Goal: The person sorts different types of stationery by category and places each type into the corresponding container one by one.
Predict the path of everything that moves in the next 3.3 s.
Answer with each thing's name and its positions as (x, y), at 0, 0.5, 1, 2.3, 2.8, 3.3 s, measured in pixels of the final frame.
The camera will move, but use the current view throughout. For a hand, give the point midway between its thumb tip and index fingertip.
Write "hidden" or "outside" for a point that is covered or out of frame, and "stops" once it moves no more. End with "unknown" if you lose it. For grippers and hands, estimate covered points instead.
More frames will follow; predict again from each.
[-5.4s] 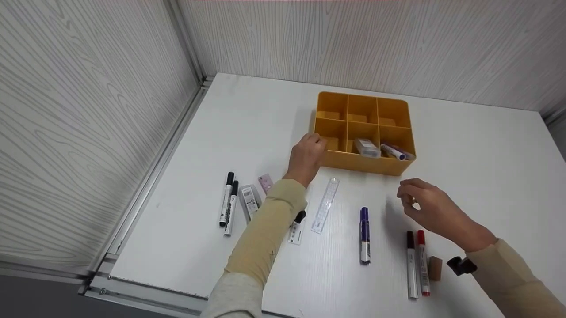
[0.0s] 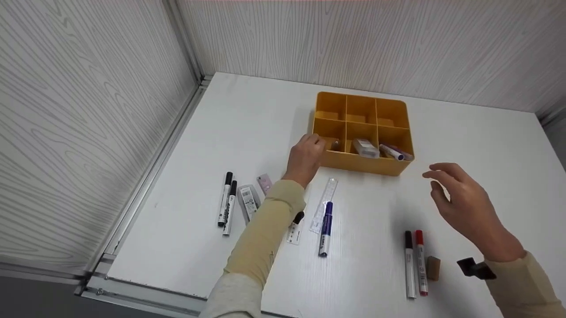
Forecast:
right hand: (424, 177) (436, 203) (425, 233) (421, 264) (426, 266) (427, 264)

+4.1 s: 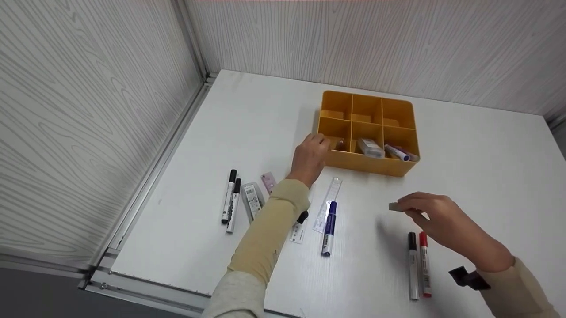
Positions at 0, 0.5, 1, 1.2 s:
brown eraser: (396, 207) (374, 180) (352, 154) (344, 147)
right hand: (396, 208) (375, 183) (351, 156) (342, 148)

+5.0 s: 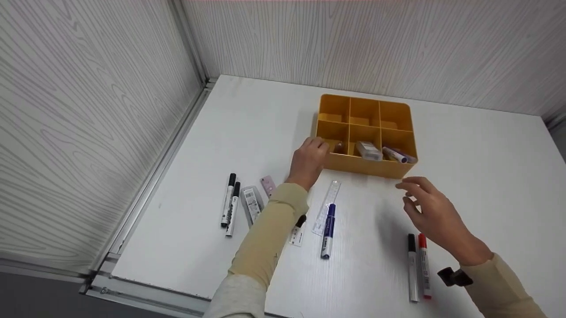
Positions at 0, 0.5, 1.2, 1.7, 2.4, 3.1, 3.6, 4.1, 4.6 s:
red-capped marker: (424, 266) (424, 266) (424, 266) (425, 266) (428, 267) (437, 246) (441, 219) (437, 191) (430, 169)
right hand: (396, 191) (415, 214) (419, 243) (418, 251) (418, 253) (426, 235) (433, 210) (431, 187) (423, 169)

